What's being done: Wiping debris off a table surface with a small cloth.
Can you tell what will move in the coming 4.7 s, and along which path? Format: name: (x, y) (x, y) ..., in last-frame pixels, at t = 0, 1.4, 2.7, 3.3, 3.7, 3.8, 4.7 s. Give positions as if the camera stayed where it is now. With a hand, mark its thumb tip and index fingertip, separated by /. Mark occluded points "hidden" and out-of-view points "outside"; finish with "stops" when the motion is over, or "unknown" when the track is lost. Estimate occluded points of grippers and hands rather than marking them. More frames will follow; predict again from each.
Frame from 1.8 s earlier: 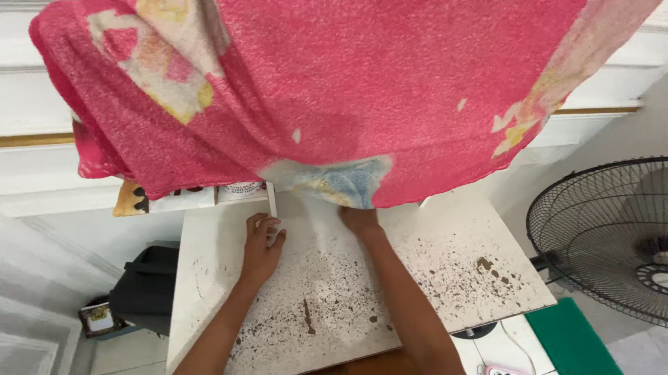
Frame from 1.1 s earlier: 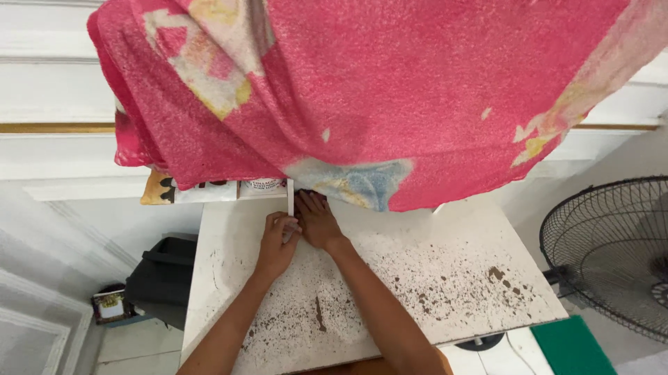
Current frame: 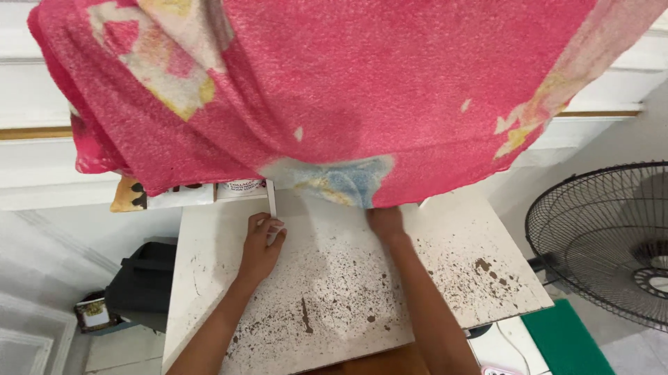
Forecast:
small dark red and black cloth: hidden hidden (291, 213) (286, 200) (286, 201) (286, 202) hidden
right hand: (367, 203)/(370, 194) (375, 199)/(382, 183) (285, 228)/(282, 216) (284, 200)/(281, 189) (284, 208)/(282, 191) (285, 215)/(284, 194) (287, 240)/(286, 226)

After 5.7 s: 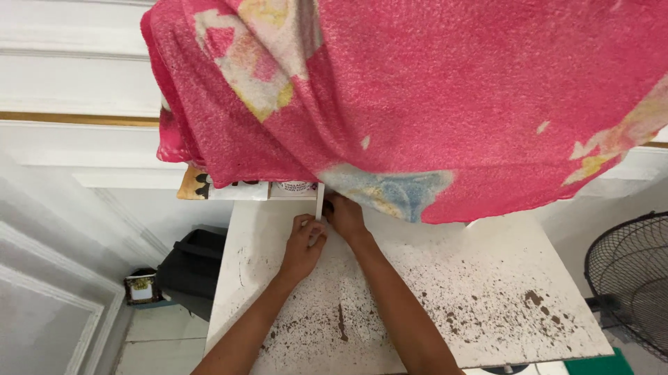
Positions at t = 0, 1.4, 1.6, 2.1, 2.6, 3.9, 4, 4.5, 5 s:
small dark red and black cloth: (329, 206) (329, 226) (328, 223) (327, 216) (328, 234) (327, 226) (327, 228) (327, 230) (327, 212)
right hand: (324, 209)/(322, 200) (325, 234)/(323, 223) (326, 228)/(324, 215) (324, 220)/(324, 210) (323, 240)/(321, 229) (323, 232)/(323, 220) (323, 234)/(323, 223) (325, 236)/(324, 223) (325, 215)/(327, 199)

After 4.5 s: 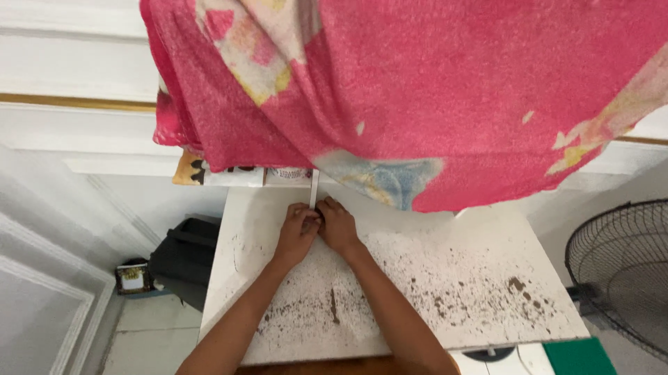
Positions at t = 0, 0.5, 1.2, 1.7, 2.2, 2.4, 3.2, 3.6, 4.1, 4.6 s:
small dark red and black cloth: (320, 216) (320, 199) (321, 224) (320, 224) hidden hidden hidden hidden (321, 200) (320, 210)
right hand: (318, 221)/(317, 209) (319, 202)/(321, 187) (319, 226)/(317, 214) (318, 226)/(317, 215) (319, 225)/(319, 215) (318, 225)/(318, 216) (318, 223)/(320, 214) (318, 224)/(320, 213) (319, 212)/(321, 194) (318, 218)/(320, 204)

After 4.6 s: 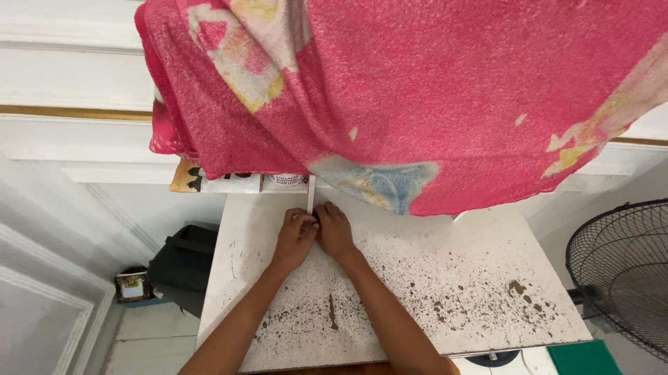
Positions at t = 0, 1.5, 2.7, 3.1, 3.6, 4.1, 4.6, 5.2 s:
small dark red and black cloth: (317, 218) (317, 220) (326, 245) (349, 219) (338, 264) (349, 238) (350, 246) (344, 262)
right hand: (315, 225)/(317, 212) (314, 226)/(316, 216) (321, 255)/(326, 228) (334, 234)/(347, 207) (325, 281)/(331, 247) (335, 255)/(344, 225) (337, 263)/(344, 232) (329, 279)/(338, 246)

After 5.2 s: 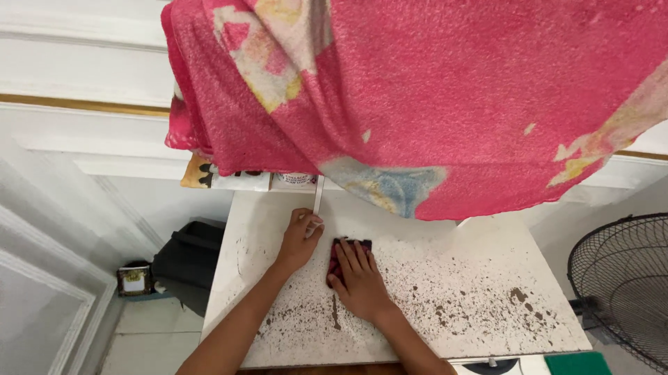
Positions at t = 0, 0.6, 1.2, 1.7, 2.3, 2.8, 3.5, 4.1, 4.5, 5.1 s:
small dark red and black cloth: (347, 259) (350, 219) (350, 227) stops
right hand: (331, 275)/(340, 243) (335, 234)/(345, 207) (335, 240)/(346, 213) (334, 244)/(344, 217) stops

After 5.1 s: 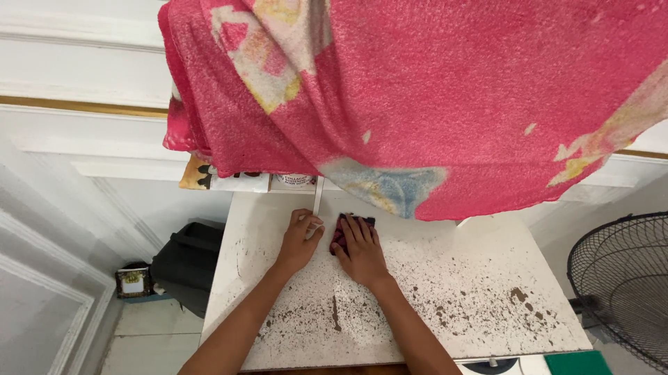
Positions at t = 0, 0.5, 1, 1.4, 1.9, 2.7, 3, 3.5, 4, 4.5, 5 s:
small dark red and black cloth: (350, 232) (350, 233) (350, 234) (349, 233) (350, 233) (350, 233) (350, 233) (350, 233) (344, 210) (332, 213) (331, 211)
right hand: (335, 247)/(345, 220) (334, 247)/(346, 220) (335, 247)/(345, 220) (334, 247)/(345, 220) (335, 247)/(345, 221) (335, 248)/(344, 221) (335, 247)/(344, 221) (335, 248)/(344, 221) (330, 222)/(339, 198) (312, 237)/(317, 209) (312, 232)/(317, 205)

